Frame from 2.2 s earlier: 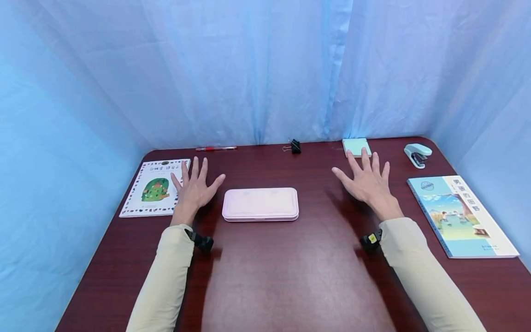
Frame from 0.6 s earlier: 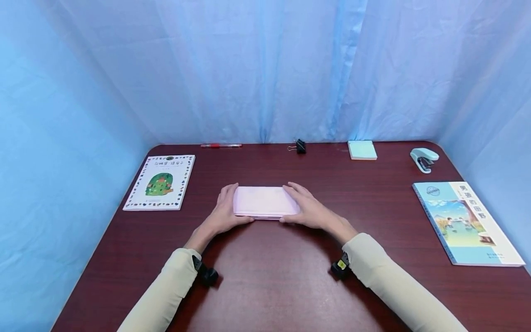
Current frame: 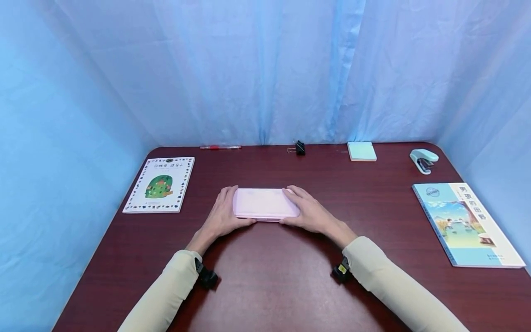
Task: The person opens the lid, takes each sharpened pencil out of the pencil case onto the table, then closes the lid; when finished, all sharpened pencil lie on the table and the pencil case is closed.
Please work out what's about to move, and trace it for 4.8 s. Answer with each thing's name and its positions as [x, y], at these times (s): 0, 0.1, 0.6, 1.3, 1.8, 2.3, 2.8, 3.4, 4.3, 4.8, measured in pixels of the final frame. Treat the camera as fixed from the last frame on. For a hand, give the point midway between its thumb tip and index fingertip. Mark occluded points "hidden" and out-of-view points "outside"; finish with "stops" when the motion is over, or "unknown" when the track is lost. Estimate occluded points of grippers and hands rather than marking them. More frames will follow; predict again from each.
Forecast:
dark pencil with white eraser: hidden hidden hidden hidden hidden hidden hidden hidden [264, 197] [313, 190]
right hand: [286, 203] [286, 203] [286, 203] [286, 204] [286, 203] [286, 198] [305, 174] [287, 190] [284, 199] [326, 191]

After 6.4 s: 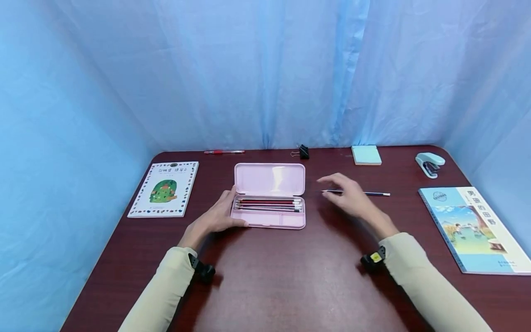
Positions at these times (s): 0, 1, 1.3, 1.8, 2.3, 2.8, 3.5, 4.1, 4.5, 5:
pink striped pencil with dark eraser: hidden [283, 199] [335, 200] [357, 202] stops
dark pencil with white eraser: hidden hidden hidden hidden hidden hidden [269, 209] [302, 200] [352, 208] [356, 210]
right hand: [324, 188] [307, 202] [355, 199] [374, 201] [373, 197] [302, 200] [288, 208] [320, 199] [372, 208] [378, 210]

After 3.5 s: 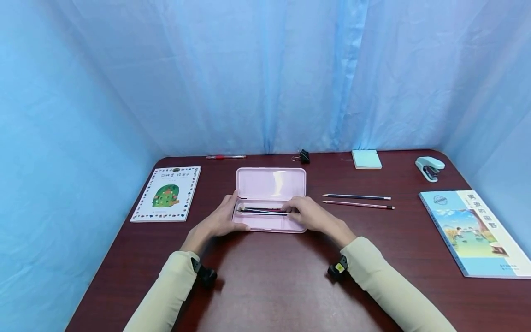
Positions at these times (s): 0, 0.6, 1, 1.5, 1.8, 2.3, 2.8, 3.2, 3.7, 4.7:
dark pencil with white eraser: [270, 212] [303, 203] [352, 212] [357, 213] stops
dark pencil with white eraser: hidden hidden hidden hidden hidden hidden hidden hidden [272, 214] [362, 225]
right hand: [290, 211] [321, 203] [373, 211] [379, 213] [374, 209] [301, 205] [290, 213] [290, 214] [290, 213] [377, 223]

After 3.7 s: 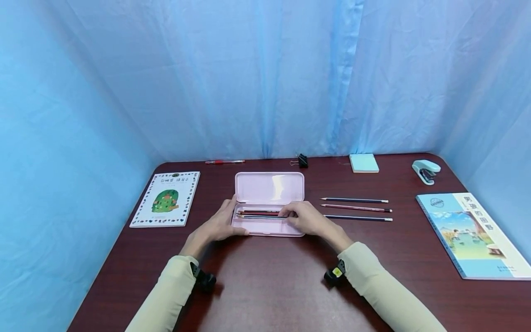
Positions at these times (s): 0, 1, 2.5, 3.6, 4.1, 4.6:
dark pencil with white eraser: [270, 218] [360, 227] stops
dark pencil with white eraser: hidden [269, 213] [269, 213] [286, 212] [334, 217] [364, 233]
right hand: [288, 216] [375, 226] [284, 212] [296, 212] [343, 217] [378, 232]

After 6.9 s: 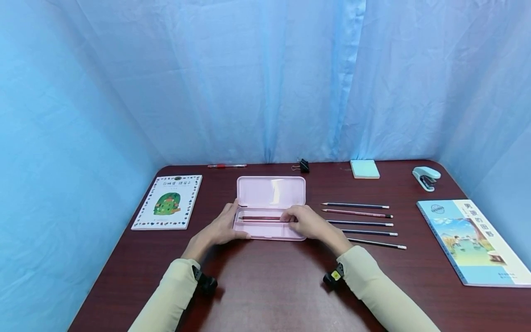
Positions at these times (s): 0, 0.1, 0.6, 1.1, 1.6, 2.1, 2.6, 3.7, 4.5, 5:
pink striped pencil with white eraser: [270, 221] [271, 221] [289, 217] [343, 228] [368, 249] [372, 252] stops
red pencil with white eraser: [270, 219] [270, 219] [270, 219] [270, 219] [270, 219] [270, 219] [270, 219] [270, 218] [277, 217] [325, 228]
right hand: [289, 221] [289, 221] [303, 218] [350, 228] [385, 247] [390, 252] [388, 250] [289, 219] [297, 217] [343, 230]

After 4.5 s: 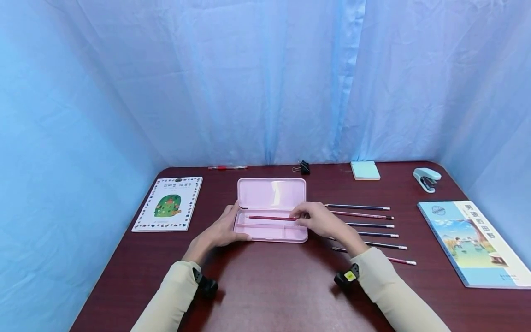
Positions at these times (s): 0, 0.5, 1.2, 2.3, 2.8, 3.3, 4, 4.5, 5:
red pencil with white eraser: [277, 219] [326, 230] [366, 261] [377, 265] stops
translucent light blue ruler: hidden [271, 219] [271, 219] [271, 219] [271, 219] [271, 219] [275, 222] [287, 218] [339, 232]
right hand: [297, 219] [344, 231] [383, 262] [395, 264] [353, 237] [297, 223] [287, 223] [302, 218] [359, 234]

